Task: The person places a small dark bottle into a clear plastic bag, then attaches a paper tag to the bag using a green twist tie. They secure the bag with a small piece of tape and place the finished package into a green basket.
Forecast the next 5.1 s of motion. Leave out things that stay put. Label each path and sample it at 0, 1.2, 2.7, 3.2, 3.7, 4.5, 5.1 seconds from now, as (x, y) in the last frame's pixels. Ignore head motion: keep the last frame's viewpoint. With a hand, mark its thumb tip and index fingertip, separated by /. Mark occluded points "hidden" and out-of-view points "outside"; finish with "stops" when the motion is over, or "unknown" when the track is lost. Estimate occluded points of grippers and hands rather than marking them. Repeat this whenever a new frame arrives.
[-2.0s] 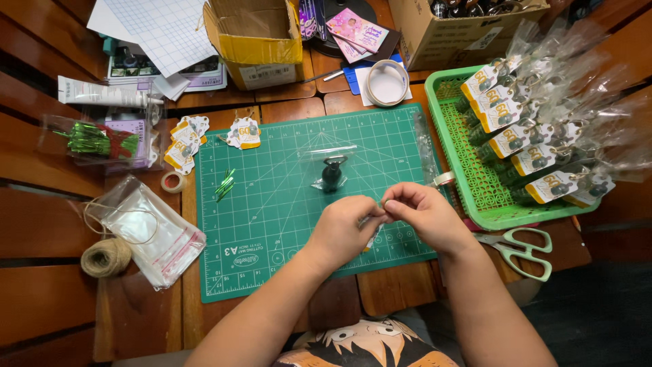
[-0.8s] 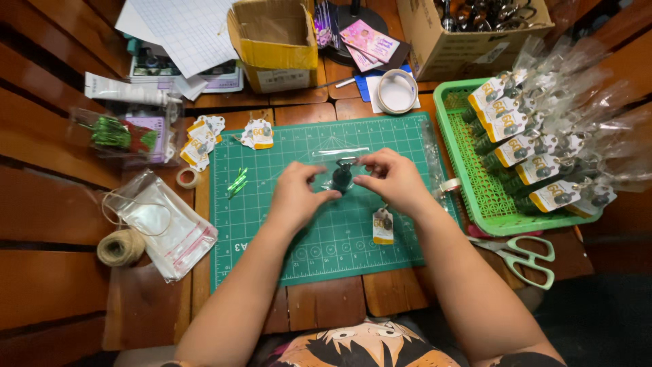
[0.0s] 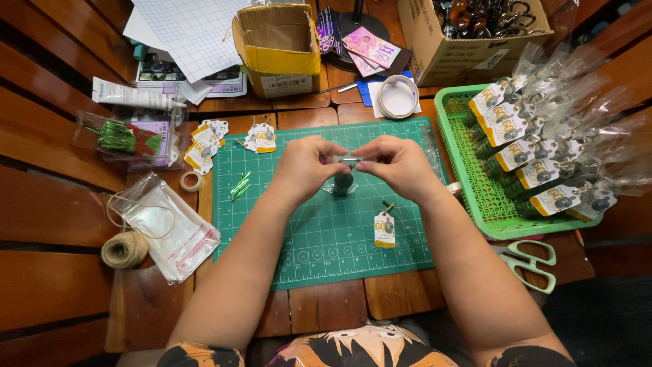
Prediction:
left hand: (346, 171)/(345, 152) (360, 157)/(354, 127) (347, 185)/(339, 171) (356, 179)/(342, 168) (359, 181)/(348, 171) (345, 156)/(354, 123) (345, 154)/(351, 143)
right hand: (356, 167)/(354, 151) (346, 156)/(349, 152) (343, 171)/(338, 159) (343, 168)/(339, 155) (355, 149)/(351, 145) (375, 142)/(370, 135) (376, 142)/(379, 135)

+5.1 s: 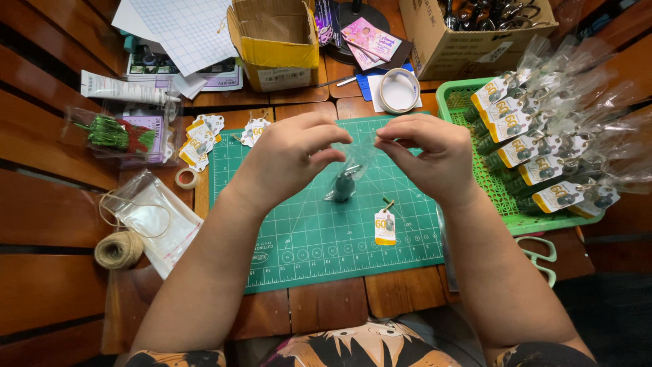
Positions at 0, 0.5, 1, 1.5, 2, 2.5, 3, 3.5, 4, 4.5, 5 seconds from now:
small dark bottle in clear plastic bag: (344, 181) (346, 180) (345, 180) (345, 182) (347, 180) (346, 180) (347, 179) (348, 179) (347, 182) (352, 174) (354, 173)
left hand: (346, 152)/(352, 141) (347, 149)/(346, 146) (349, 153)/(347, 143) (351, 142)/(346, 151) (356, 143)/(352, 150) (350, 136)/(353, 145) (353, 138)/(355, 144) (357, 131)/(348, 138) (355, 121)/(341, 129) (387, 197)/(369, 150) (378, 171)/(377, 160)
right hand: (378, 139)/(382, 132) (385, 131)/(380, 144) (378, 134)/(374, 141) (378, 133)/(375, 137) (378, 133)/(377, 134) (371, 139)/(367, 132) (369, 139)/(367, 133) (371, 144)/(370, 145) (361, 164)/(370, 163) (358, 156)/(367, 158) (359, 158)/(367, 161)

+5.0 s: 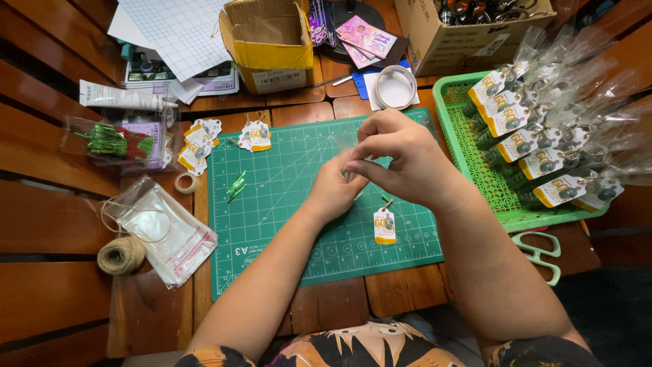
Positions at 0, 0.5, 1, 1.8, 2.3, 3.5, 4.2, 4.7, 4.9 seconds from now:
small dark bottle in clear plastic bag: (347, 173) (345, 174) (341, 176) (336, 192) (330, 190) (333, 181) (331, 174) (333, 185) (333, 185)
left hand: (373, 171)/(371, 160) (369, 178)/(363, 171) (364, 170)/(357, 175) (351, 185)/(343, 175) (346, 176)/(342, 169) (334, 159)/(343, 163) (333, 147)/(333, 153) (339, 145)/(337, 147) (338, 145)/(341, 150)
right hand: (350, 159)/(357, 162) (357, 169)/(364, 164) (356, 169)/(357, 117) (333, 170)/(339, 167) (340, 163)/(332, 157) (338, 169)/(342, 164) (357, 160)/(358, 144) (336, 164)/(341, 148) (337, 162)/(338, 152)

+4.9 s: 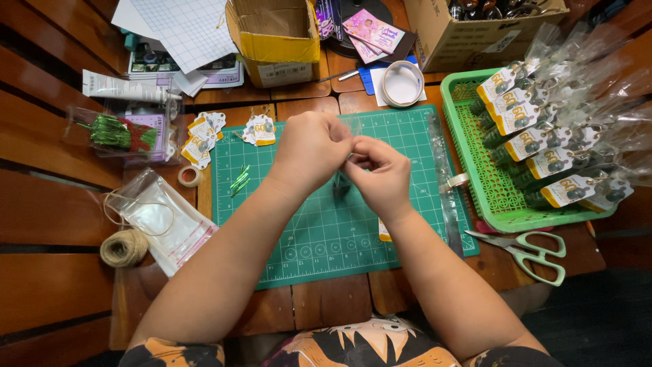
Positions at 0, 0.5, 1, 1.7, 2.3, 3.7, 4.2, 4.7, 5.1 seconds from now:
left hand: (348, 140)/(350, 146) (355, 115)/(354, 115) (348, 123)/(359, 127) (355, 138)/(342, 140) (372, 140)/(359, 144) (351, 164)/(352, 148) (354, 149)/(357, 148) (347, 154)/(353, 156) (345, 149)/(352, 150)
right hand: (345, 158)/(347, 148) (344, 153)/(350, 150) (345, 154)/(351, 150) (350, 158)/(351, 159) (362, 157)/(365, 168) (355, 150)/(357, 152) (363, 150)/(359, 147) (402, 163)/(398, 149) (392, 203)/(395, 196)

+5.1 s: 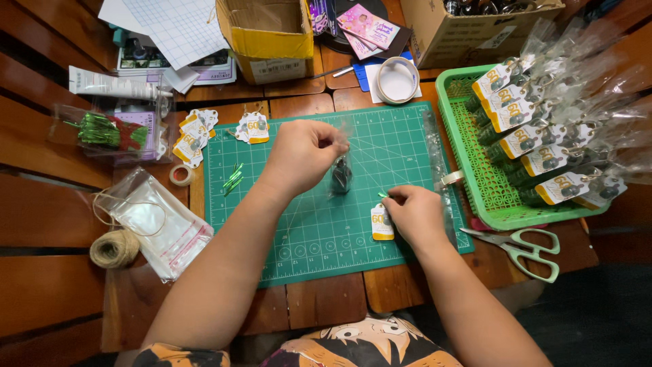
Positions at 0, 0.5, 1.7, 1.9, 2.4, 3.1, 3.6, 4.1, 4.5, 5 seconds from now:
white and yellow paper tag with green twist tie: (382, 222) (383, 223) (347, 165) (345, 165) (341, 169) (347, 164) (357, 172) (352, 171) (356, 162) (355, 163)
right hand: (387, 200)/(390, 193) (383, 196)/(384, 189) (358, 149)/(361, 140) (358, 143)/(361, 135) (352, 147)/(352, 140) (350, 149)/(352, 140) (354, 142)/(351, 141) (351, 147)/(352, 146) stops

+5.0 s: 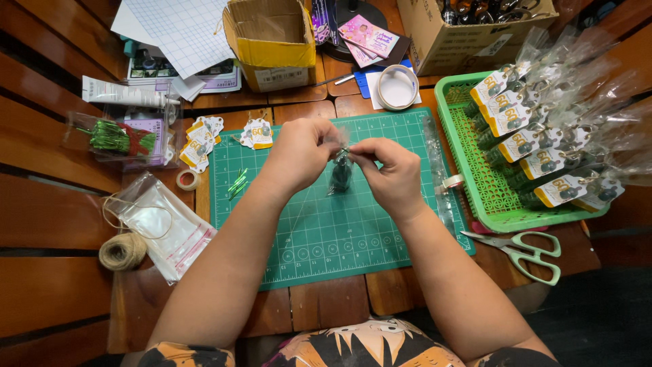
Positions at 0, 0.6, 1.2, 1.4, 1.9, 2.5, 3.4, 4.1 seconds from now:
left hand: (334, 145)/(340, 148) (336, 146)/(341, 149) (337, 145)/(344, 149) (338, 148)/(343, 148) (341, 145)/(344, 145) (345, 147)/(349, 142) (349, 170)/(342, 141) (339, 150)/(341, 138)
right hand: (354, 152)/(353, 150) (358, 149)/(359, 148) (353, 148)/(348, 153) (349, 153)/(354, 145) (346, 148)/(357, 129) (351, 140)/(353, 130) (348, 139)/(349, 139) (342, 145)/(342, 140)

